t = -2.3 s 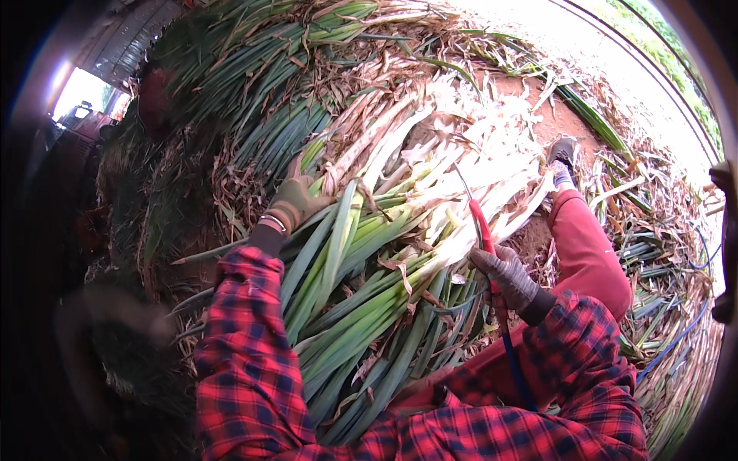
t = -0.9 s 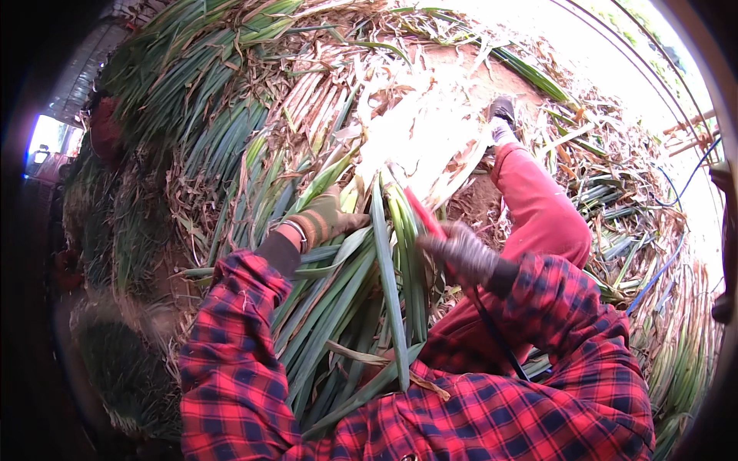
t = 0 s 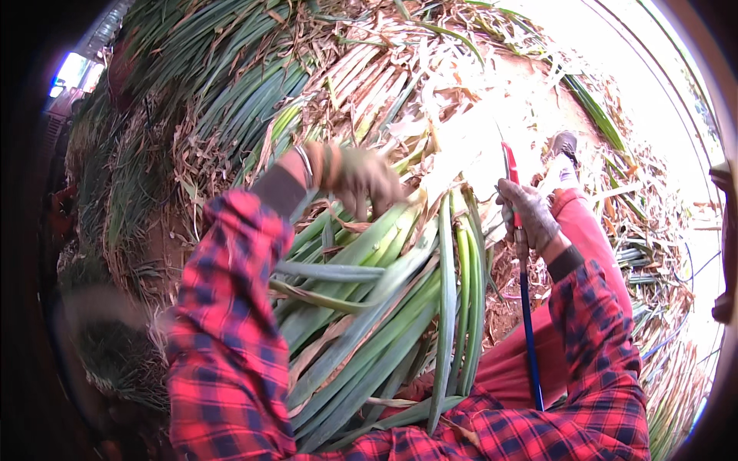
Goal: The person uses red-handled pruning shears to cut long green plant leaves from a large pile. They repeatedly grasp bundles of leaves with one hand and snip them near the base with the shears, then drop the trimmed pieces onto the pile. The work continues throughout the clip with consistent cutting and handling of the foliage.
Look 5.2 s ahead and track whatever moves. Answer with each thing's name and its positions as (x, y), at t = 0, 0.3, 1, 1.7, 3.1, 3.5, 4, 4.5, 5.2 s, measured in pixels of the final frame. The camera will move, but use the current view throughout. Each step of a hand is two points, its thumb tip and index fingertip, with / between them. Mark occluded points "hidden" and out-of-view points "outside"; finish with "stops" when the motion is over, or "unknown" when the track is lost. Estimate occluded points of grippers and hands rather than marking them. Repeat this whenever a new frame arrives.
red-handled air gun with blue hose: (511, 173) (498, 174) (488, 179) (518, 214) (488, 193) (496, 199) (466, 233) (497, 141) (505, 203)
bunch of green onions: (398, 219) (386, 182) (386, 182) hidden hidden hidden hidden hidden hidden
bunch of green onions: hidden (332, 158) (329, 157) (351, 161) (380, 190) (384, 191) (380, 195) (391, 197) (384, 194)
left hand: (393, 196)/(389, 190) (335, 165)/(310, 147) (335, 183)/(321, 168) (344, 198)/(322, 184) (373, 197)/(364, 210) (375, 198)/(364, 204) (380, 213)/(364, 194) (384, 211)/(365, 191) (397, 160)/(371, 174)
right hand: (501, 182)/(500, 199) (495, 199)/(491, 219) (484, 209)/(482, 222) (510, 244)/(498, 260) (478, 198)/(483, 221) (482, 213)/(483, 234) (468, 258)/(472, 268) (487, 139)/(490, 167) (505, 229)/(501, 247)

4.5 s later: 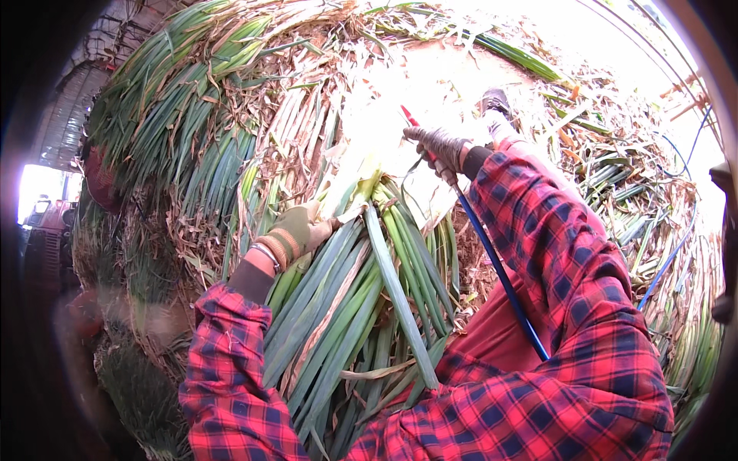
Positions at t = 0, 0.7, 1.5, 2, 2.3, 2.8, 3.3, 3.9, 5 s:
red-handled air gun with blue hose: (415, 127) (421, 176) (416, 175) (415, 176) (413, 174) (420, 168) (435, 160) (467, 163) (435, 277)
bunch of green onions: (344, 207) (339, 208) (344, 192) (344, 192) (344, 192) (344, 192) (344, 192) hidden hidden
bunch of green onions: hidden hidden (301, 185) (301, 183) (303, 184) (295, 187) (279, 137) (341, 185) (335, 245)
left hand: (336, 220)/(321, 210) (333, 177)/(322, 195) (321, 208)/(309, 199) (323, 200)/(309, 195) (326, 208)/(315, 201) (317, 203)/(306, 200) (290, 155)/(267, 131) (351, 207)/(349, 181) (345, 228)/(346, 239)
right hand: (404, 129)/(420, 151) (425, 197)/(436, 215) (415, 200)/(427, 216) (414, 200)/(427, 217) (414, 204)/(424, 216) (421, 198)/(428, 210) (437, 190)/(445, 207) (460, 187)/(462, 205) (441, 306)/(442, 305)

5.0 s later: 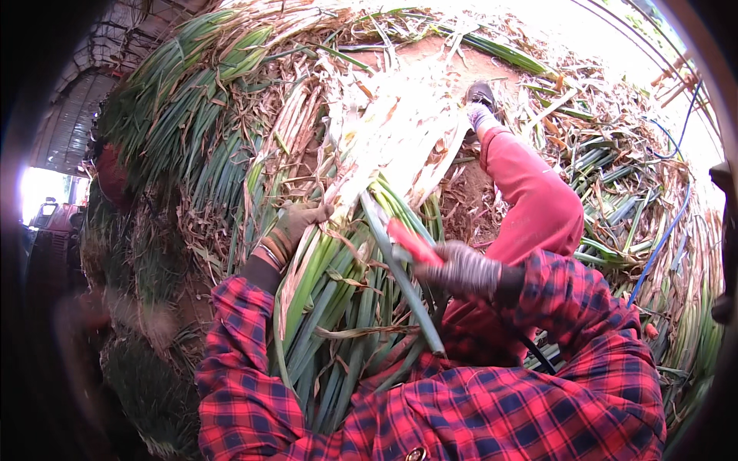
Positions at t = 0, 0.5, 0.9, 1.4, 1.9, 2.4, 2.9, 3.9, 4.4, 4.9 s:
red-handled air gun with blue hose: (413, 243) (426, 150) (427, 116) (435, 132) (419, 218) (414, 185) (409, 163) (387, 146) (393, 150) (391, 150)
bunch of green onions: (326, 219) (337, 210) (341, 208) (352, 216) (350, 226) (356, 229) (364, 216) (360, 201) stops
left hand: (334, 201)/(337, 214) (336, 203)/(336, 217) (335, 209)/(337, 219) (340, 210)/(332, 189) (335, 253)/(311, 235) (341, 257)/(326, 214) (345, 260)/(344, 214) (308, 161)/(302, 164) (301, 188)/(294, 185) (301, 186)/(280, 170)
right hand: (417, 268)/(423, 272) (412, 161)/(424, 177) (414, 119)/(427, 139) (423, 149)/(433, 168) (417, 256)/(426, 266) (413, 207)/(425, 217) (400, 180)/(418, 193) (388, 163)/(400, 176) stops

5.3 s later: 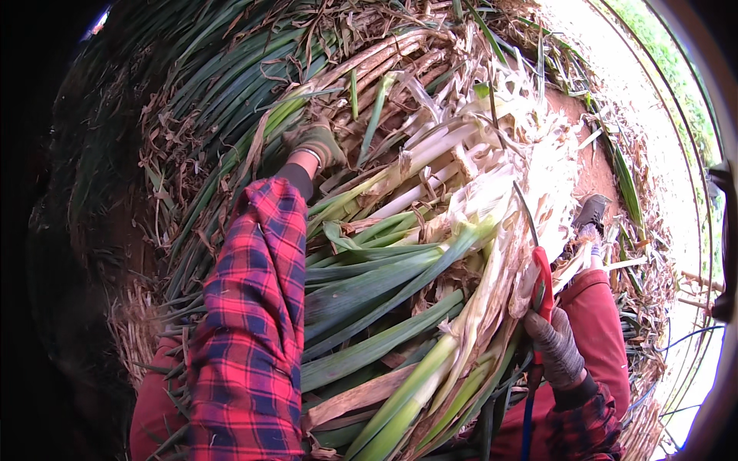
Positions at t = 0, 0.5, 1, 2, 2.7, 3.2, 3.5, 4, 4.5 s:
red-handled air gun with blue hose: (543, 278) (542, 278) (535, 286) (551, 385) (488, 431) (540, 328) (552, 280) (533, 316) (552, 327)
bunch of green onions: (323, 129) (324, 129) (334, 156) outside outside outside outside outside outside
left hand: (346, 160)/(324, 122) (338, 166)/(320, 134) (330, 184)/(306, 147) (430, 377)/(417, 360) (403, 339)/(398, 341) (398, 359)/(412, 350) (405, 370)/(415, 361) (395, 358)/(405, 349) (402, 349)/(393, 334)
right hand: (534, 316)/(518, 312) (531, 317)/(516, 316) (524, 326)/(511, 327) (538, 410)/(515, 410) outside/(451, 457) (530, 347)/(510, 348) (548, 282)/(532, 289) (522, 335)/(505, 340) (541, 341)/(522, 354)

